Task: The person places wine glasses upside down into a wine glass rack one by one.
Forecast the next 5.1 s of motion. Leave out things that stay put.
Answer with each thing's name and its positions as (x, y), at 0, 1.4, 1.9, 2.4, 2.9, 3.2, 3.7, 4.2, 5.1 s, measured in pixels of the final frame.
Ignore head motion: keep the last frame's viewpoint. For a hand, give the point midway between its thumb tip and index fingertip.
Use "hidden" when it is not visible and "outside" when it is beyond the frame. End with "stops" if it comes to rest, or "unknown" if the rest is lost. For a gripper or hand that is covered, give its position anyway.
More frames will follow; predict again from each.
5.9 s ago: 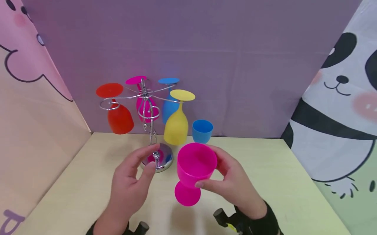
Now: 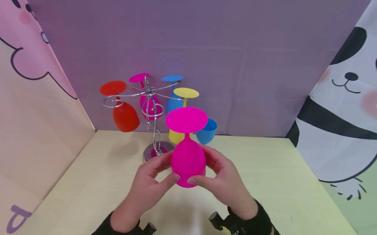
pink plastic wine glass: (188, 151) (185, 148) (183, 144) (178, 135) (172, 131) (168, 129) (160, 131) (156, 132) (166, 133)
left hand: (179, 161) (179, 160) (177, 157) (171, 148) (165, 142) (161, 140) (154, 142) (151, 146) (161, 144)
right hand: (192, 158) (190, 155) (189, 153) (183, 145) (175, 140) (172, 137) (165, 138) (164, 141) (171, 141)

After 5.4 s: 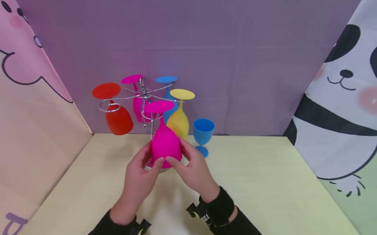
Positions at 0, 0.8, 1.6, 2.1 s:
right hand: (170, 146) (179, 148) (176, 150) (176, 150)

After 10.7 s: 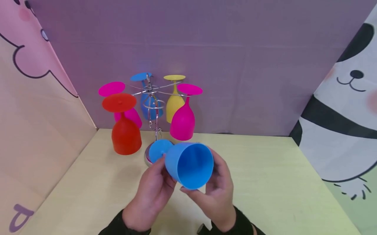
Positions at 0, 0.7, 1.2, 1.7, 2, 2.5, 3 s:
blue plastic wine glass: (184, 164) (175, 164) (171, 170) (169, 174) (171, 174) (191, 155) (193, 152)
left hand: (168, 151) (158, 147) (156, 151) (168, 157) (169, 156) (173, 156) (183, 160)
right hand: (197, 166) (214, 159) (191, 173) (179, 181) (179, 179) (196, 163) (198, 160)

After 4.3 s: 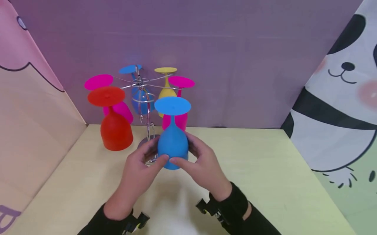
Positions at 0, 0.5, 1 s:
blue plastic wine glass: (173, 136) (166, 121) (156, 120)
left hand: (165, 145) (159, 130) (149, 130)
right hand: (176, 143) (169, 128) (158, 127)

